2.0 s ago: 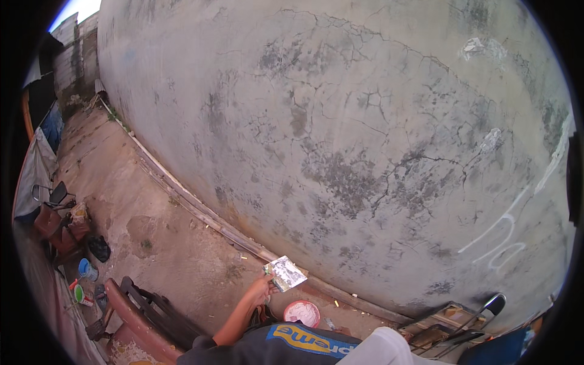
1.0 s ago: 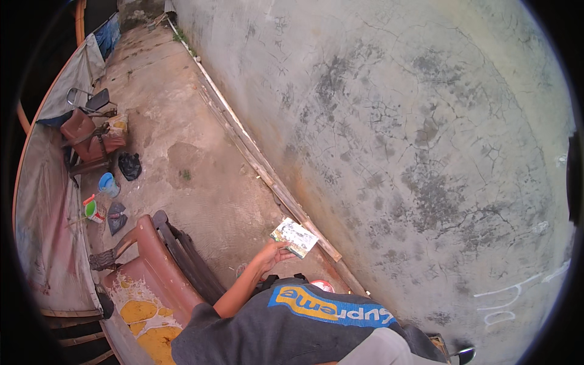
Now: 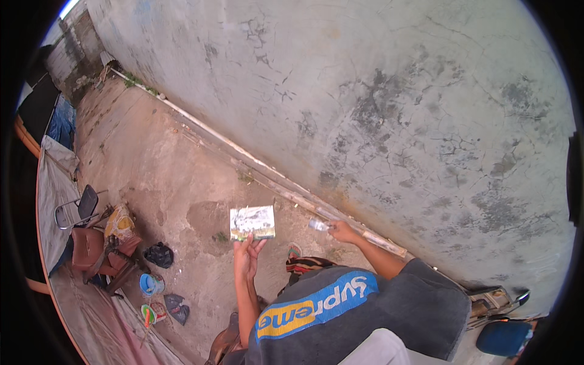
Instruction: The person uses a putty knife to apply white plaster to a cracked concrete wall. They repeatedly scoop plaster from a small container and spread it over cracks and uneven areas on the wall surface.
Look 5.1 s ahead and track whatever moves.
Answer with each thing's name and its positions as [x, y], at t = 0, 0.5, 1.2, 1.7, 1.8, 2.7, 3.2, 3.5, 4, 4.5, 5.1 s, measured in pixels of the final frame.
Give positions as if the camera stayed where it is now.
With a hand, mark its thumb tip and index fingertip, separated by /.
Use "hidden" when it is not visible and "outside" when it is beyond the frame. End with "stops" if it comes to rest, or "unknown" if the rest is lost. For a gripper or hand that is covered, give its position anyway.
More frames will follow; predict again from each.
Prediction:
plaster-covered rectangular scraper plate: [252, 223] [270, 134] [261, 122] [264, 126] [270, 132] [320, 94] [316, 97] [318, 105] [310, 112] [304, 132] [297, 136]
putty knife with yellow handle: [323, 225] [315, 152] [286, 140] [269, 130] [276, 139] [340, 135] [324, 125] [322, 124] [332, 128] [326, 141] [449, 56]
left hand: [250, 235]/[248, 227] [259, 142]/[262, 133] [252, 123]/[261, 119] [260, 121]/[269, 119] [264, 125]/[272, 124] [306, 95]/[311, 90] [304, 99]/[311, 93] [305, 104]/[314, 100] [300, 108]/[309, 107] [297, 125]/[304, 125] [289, 129]/[295, 130]
right hand: [331, 232]/[327, 225] [326, 159]/[321, 150] [290, 150]/[294, 140] [284, 139]/[279, 130] [291, 146]/[286, 136] [344, 144]/[347, 137] [326, 135]/[329, 130] [325, 135]/[327, 130] [336, 146]/[337, 133] [338, 148]/[336, 139] [433, 72]/[442, 59]

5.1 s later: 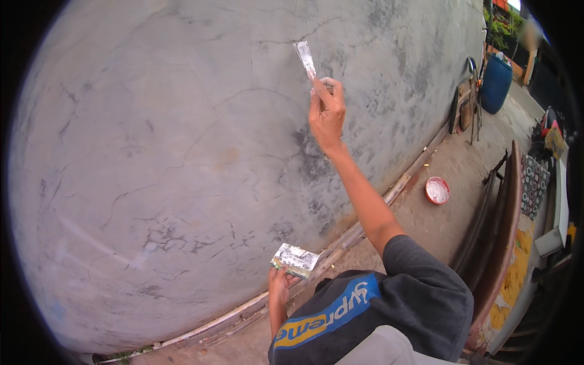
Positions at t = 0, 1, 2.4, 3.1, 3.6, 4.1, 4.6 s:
putty knife with yellow handle: [308, 66] [302, 67] [313, 38] [305, 13] [290, 48] outside outside
right hand: [314, 94]/[310, 75] [327, 89]/[311, 73] [329, 69]/[316, 46] [315, 46]/[305, 23] [309, 73]/[296, 50] [308, 15]/[303, 2] [323, 14]/outside

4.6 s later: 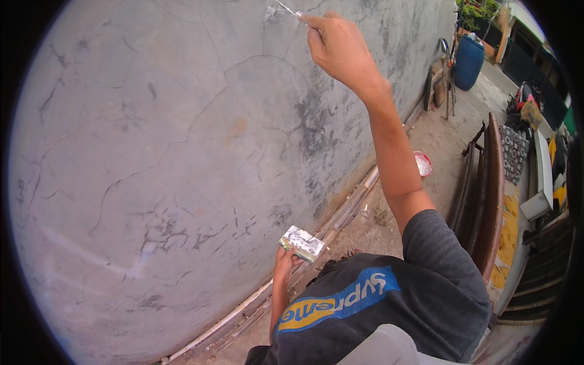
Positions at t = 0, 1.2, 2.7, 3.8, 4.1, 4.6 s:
putty knife with yellow handle: [292, 12] [266, 39] [264, 38] [276, 63] [285, 61] [296, 54]
right hand: [311, 34]/[302, 19] [311, 43]/[285, 41] [301, 52]/[278, 44] [302, 88]/[286, 72] [310, 85]/[296, 71] [319, 75]/[307, 62]

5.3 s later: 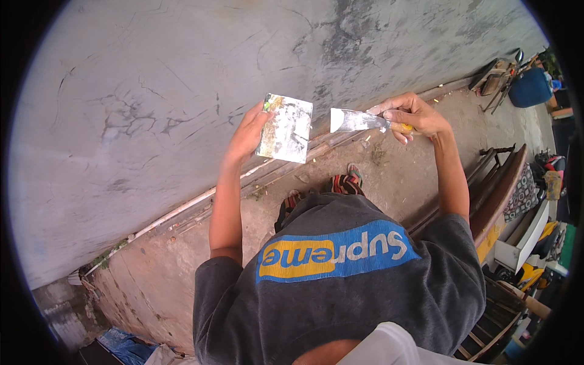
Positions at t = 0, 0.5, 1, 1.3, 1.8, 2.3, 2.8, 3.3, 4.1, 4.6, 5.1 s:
plaster-covered rectangular scraper plate: [286, 128] [332, 118] [330, 113] [326, 119] [327, 133] [319, 138] [296, 160] [308, 147] [297, 156] stops
putty knife with yellow handle: [367, 122] [399, 104] [389, 103] [384, 102] [375, 131] outside outside hidden outside outside outside
left hand: [271, 114]/[271, 104] [325, 100]/[326, 103] [319, 101]/[323, 105] [317, 106]/[320, 110] [320, 120]/[322, 124] [309, 135]/[317, 135] [285, 155]/[291, 156] [298, 142]/[308, 141] [288, 148]/[296, 150] stops
right hand: [384, 116]/[368, 114] [415, 101]/[404, 100] [404, 102]/[395, 99] [400, 103]/[390, 98] [393, 122]/[381, 123] outside outside unknown

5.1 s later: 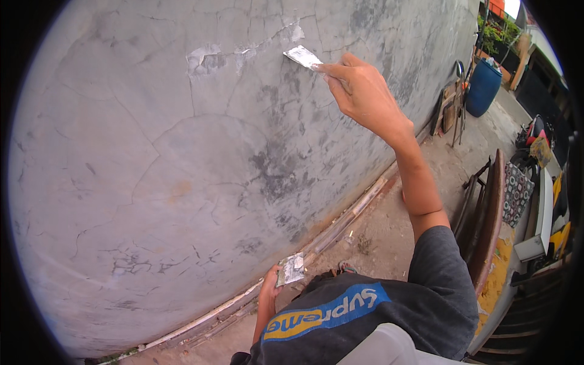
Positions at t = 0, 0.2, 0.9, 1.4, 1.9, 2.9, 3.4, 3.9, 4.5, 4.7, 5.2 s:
plaster-covered rectangular scraper plate: [290, 269] [290, 268] [292, 270] [293, 268] [304, 266] [298, 269] [302, 269] [302, 271] [299, 267] [308, 267] [297, 267]
putty knife with yellow handle: [308, 60] [319, 27] [305, 39] [333, 79] [302, 35] [322, 40] [326, 24] outside [313, 57] [303, 43] [327, 48]
left hand: [278, 266]/[286, 264] [278, 264]/[287, 263] [280, 267]/[288, 265] [282, 264]/[290, 263] [292, 263]/[298, 261] [286, 270]/[292, 266] [288, 269]/[294, 266] [289, 271]/[295, 267] [287, 268]/[296, 262] [294, 267]/[302, 262] [285, 268]/[293, 261]
right hand: [332, 76]/[319, 63] [339, 53]/[328, 38] [316, 68]/[311, 47] [360, 86]/[349, 74] [330, 15]/[320, 17] [347, 28]/[340, 24] [352, 15]/[344, 9] outside [339, 60]/[331, 54] [330, 37]/[326, 34] [351, 38]/[344, 34]

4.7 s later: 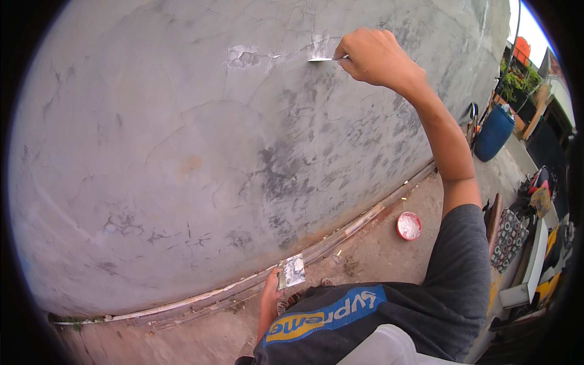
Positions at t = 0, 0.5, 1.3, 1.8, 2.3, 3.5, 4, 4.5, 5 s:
plaster-covered rectangular scraper plate: [291, 272] [281, 270] [279, 268] [299, 265] [307, 259] stops
putty knife with yellow handle: [325, 59] [345, 67] [374, 29] [355, 19] [359, 10] [365, 23] [370, 7] [370, 14] [374, 13]
left hand: [278, 269]/[287, 266] [270, 268]/[278, 264] [269, 265]/[276, 262] [288, 264]/[295, 260] [295, 258]/[303, 254] stops
right hand: [349, 58]/[346, 55] [366, 62]/[361, 57] [388, 41]/[381, 30] [365, 33]/[362, 22] [376, 23]/[371, 12] [379, 34]/[373, 24] [388, 22]/[382, 11] [385, 26]/[378, 16] [387, 20]/[381, 11]

